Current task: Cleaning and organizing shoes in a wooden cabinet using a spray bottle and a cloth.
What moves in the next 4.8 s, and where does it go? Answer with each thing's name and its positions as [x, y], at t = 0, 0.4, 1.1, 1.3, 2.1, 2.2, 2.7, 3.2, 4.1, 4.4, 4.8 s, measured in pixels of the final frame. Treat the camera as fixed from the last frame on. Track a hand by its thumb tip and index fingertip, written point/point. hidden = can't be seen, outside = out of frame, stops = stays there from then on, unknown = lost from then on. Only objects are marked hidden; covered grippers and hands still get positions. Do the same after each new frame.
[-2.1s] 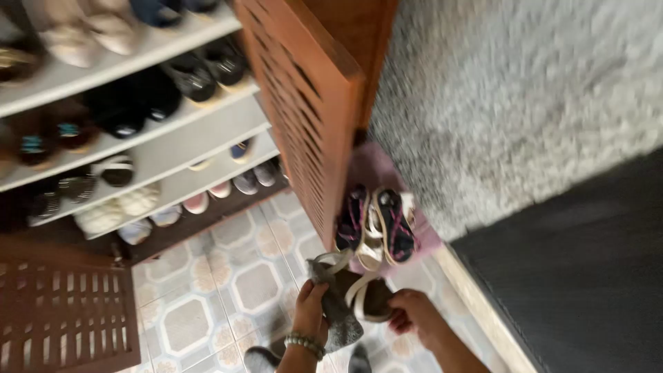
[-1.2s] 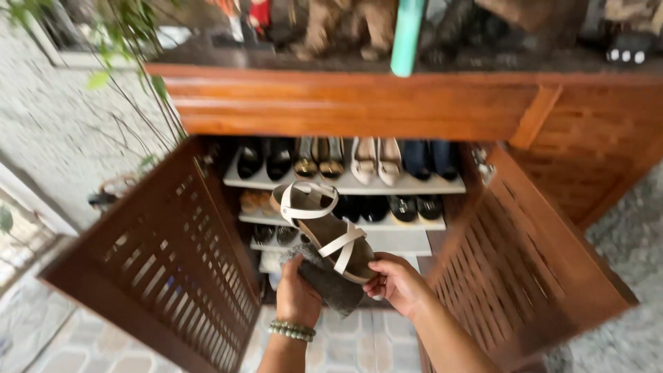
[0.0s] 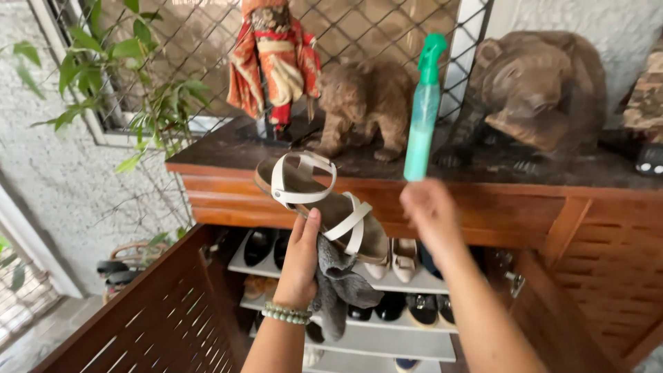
white-strapped brown sandal: [324, 207] [334, 186] [272, 246] [270, 256] [259, 270] [259, 268] [253, 272] [252, 280] [243, 286] [240, 284] [227, 289]
gray cloth: [338, 290] [355, 262] [326, 305] [322, 317] [312, 329] [310, 330] [288, 337] [276, 346] [273, 350] [271, 347] [268, 347]
green spray bottle: [424, 109] [430, 108] [382, 292] [370, 313] [364, 324] [364, 318] [366, 312] [361, 306] [364, 318] [354, 316] [357, 328]
left hand: [313, 212]/[321, 200] [324, 191]/[324, 181] [275, 251]/[279, 250] [273, 261]/[275, 262] [269, 274]/[252, 269] [269, 275]/[251, 268] [256, 282]/[250, 268] [248, 295]/[253, 285] [237, 299]/[251, 292] [241, 301]/[248, 290] [227, 301]/[230, 287]
right hand: [404, 199]/[408, 190] [419, 78]/[445, 64] [361, 282]/[358, 263] [343, 297]/[342, 268] [328, 305]/[329, 273] [328, 299]/[331, 266] [331, 289]/[326, 266] [326, 286]/[320, 276] [330, 297]/[325, 290] [315, 297]/[309, 286] [320, 314]/[309, 297]

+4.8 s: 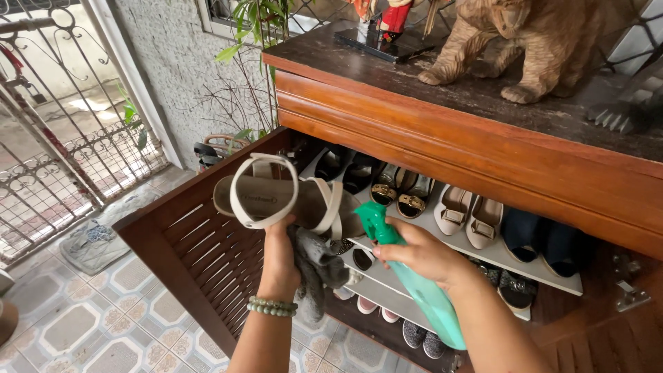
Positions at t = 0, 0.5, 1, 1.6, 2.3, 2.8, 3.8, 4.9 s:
white-strapped brown sandal: [290, 203] [292, 205] [293, 206] [303, 205] [309, 214] [300, 217] [316, 238] [312, 244]
gray cloth: [318, 265] [321, 269] [317, 270] [326, 272] [325, 283] [322, 290] [303, 296] [296, 308]
green spray bottle: [411, 278] [414, 277] [408, 280] [391, 284] [382, 282] [369, 287] [384, 257] [396, 277]
left hand: [289, 214]/[293, 202] [288, 216]/[291, 210] [290, 219]/[292, 207] [313, 224]/[305, 208] [317, 228]/[305, 221] [317, 238]/[292, 229] [308, 241]/[289, 218] [290, 239]/[307, 244]
right hand: [376, 253]/[368, 233] [376, 247]/[371, 226] [370, 252]/[369, 228] [355, 254]/[351, 233] [338, 257]/[347, 227] [322, 263]/[330, 235] [343, 228]/[340, 218] [351, 257]/[349, 225]

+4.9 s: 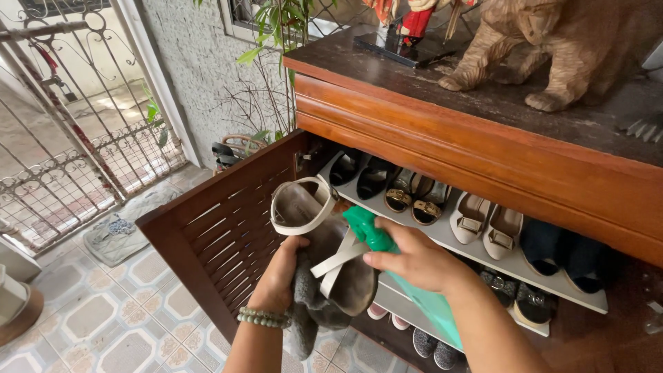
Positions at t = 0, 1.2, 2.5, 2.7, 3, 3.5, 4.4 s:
white-strapped brown sandal: [326, 243] [311, 263] [325, 253] [325, 252] [326, 257] [325, 254] [321, 249]
gray cloth: [309, 306] [280, 306] [297, 304] [296, 305] [293, 310] [303, 301] [294, 301]
green spray bottle: [409, 280] [401, 271] [389, 276] [395, 291] [402, 291] [401, 271] [395, 265]
left hand: [305, 237]/[321, 243] [295, 245]/[313, 247] [315, 246]/[314, 227] [314, 247]/[313, 224] [311, 250]/[306, 220] [318, 257]/[306, 216] [309, 248]/[296, 215]
right hand: [366, 257]/[363, 226] [368, 241]/[355, 215] [347, 251]/[344, 228] [348, 267]/[347, 236] [357, 272]/[357, 239] [357, 237]/[351, 217] [354, 234]/[354, 215]

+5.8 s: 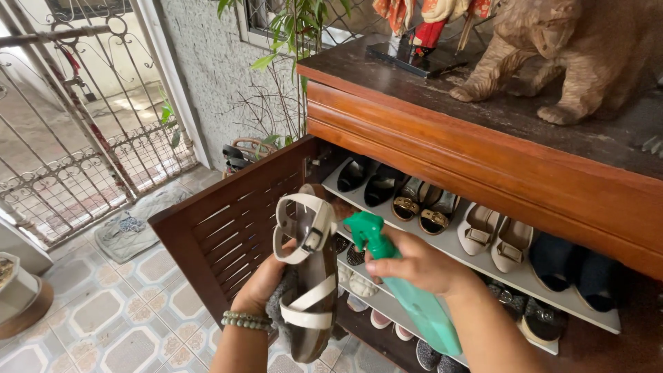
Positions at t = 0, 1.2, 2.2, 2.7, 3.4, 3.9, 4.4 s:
white-strapped brown sandal: [309, 271] [300, 218] [312, 221] [310, 214] [311, 213] [417, 118] [471, 75]
gray cloth: [280, 300] [319, 284] [338, 291] [336, 287] [335, 284] [424, 207] [472, 175]
green spray bottle: [406, 287] [406, 286] [397, 306] [416, 287] [407, 270] [593, 105] [647, 22]
left hand: [297, 244]/[316, 244] [292, 231]/[298, 223] [311, 232]/[315, 223] [322, 228]/[302, 211] [326, 227]/[308, 207] [412, 135]/[396, 122] [469, 90]/[444, 82]
right hand: [372, 268]/[361, 247] [374, 251]/[375, 229] [363, 269]/[369, 245] [385, 247]/[392, 226] [381, 233]/[384, 221] [588, 55]/[617, 33] outside

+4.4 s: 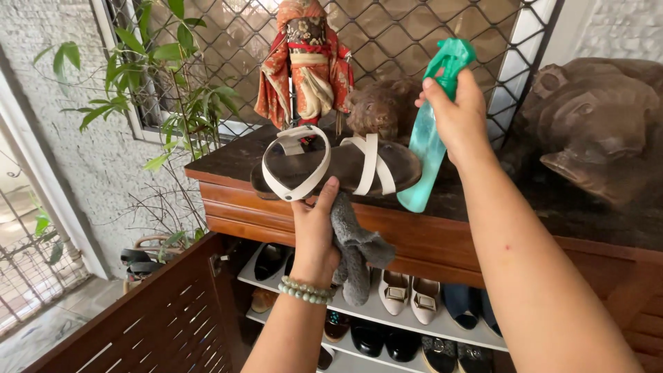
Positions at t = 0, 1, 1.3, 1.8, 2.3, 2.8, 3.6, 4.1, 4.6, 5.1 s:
white-strapped brown sandal: [336, 169] [266, 255] [245, 283] [246, 297] [242, 282] [242, 277] [242, 312] [240, 315] [237, 304] [239, 300]
gray cloth: [355, 249] [330, 329] [306, 342] outside [282, 339] [243, 317] [300, 326] [270, 333] [270, 353] [269, 359]
green spray bottle: [433, 128] [398, 172] stops
left hand: [334, 182]/[318, 174] [259, 268]/[242, 261] [214, 288]/[226, 274] [220, 291]/[255, 274] [210, 283]/[241, 263] [222, 296]/[232, 281] [227, 294]/[249, 292] [224, 299]/[250, 298] [225, 300]/[246, 294] [229, 303]/[238, 289]
right hand: [425, 82]/[432, 78] [351, 314]/[352, 303] [303, 324]/[306, 301] [289, 342]/[277, 333] [293, 330]/[282, 311] [255, 348]/[238, 329] [302, 326]/[298, 313] [281, 345]/[276, 333] [261, 369]/[267, 350] [251, 343]/[262, 321]

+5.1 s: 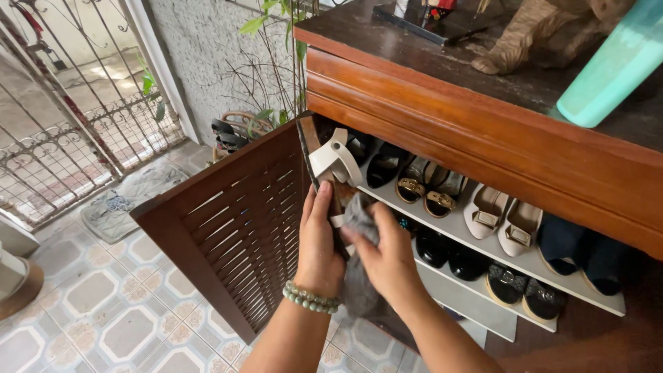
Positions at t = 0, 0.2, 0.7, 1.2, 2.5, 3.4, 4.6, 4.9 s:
white-strapped brown sandal: [334, 186] [333, 196] [337, 207] [334, 205] [324, 194] [312, 211] [315, 214] [312, 207]
gray cloth: [359, 249] [399, 223] [414, 214] [380, 227] [340, 235] [409, 272] [357, 237] [340, 247]
left hand: [325, 187]/[333, 175] [314, 180]/[342, 183] [310, 188]/[351, 191] [307, 186]/[344, 190] [300, 193]/[337, 195] [281, 197]/[326, 195] [284, 201]/[321, 196] [281, 198]/[318, 190]
right hand: [344, 230]/[356, 212] [405, 209]/[406, 196] [409, 217]/[407, 199] [399, 239]/[386, 220] [346, 279]/[326, 266] [414, 241]/[403, 226] [354, 241]/[348, 222] [352, 264]/[353, 268]

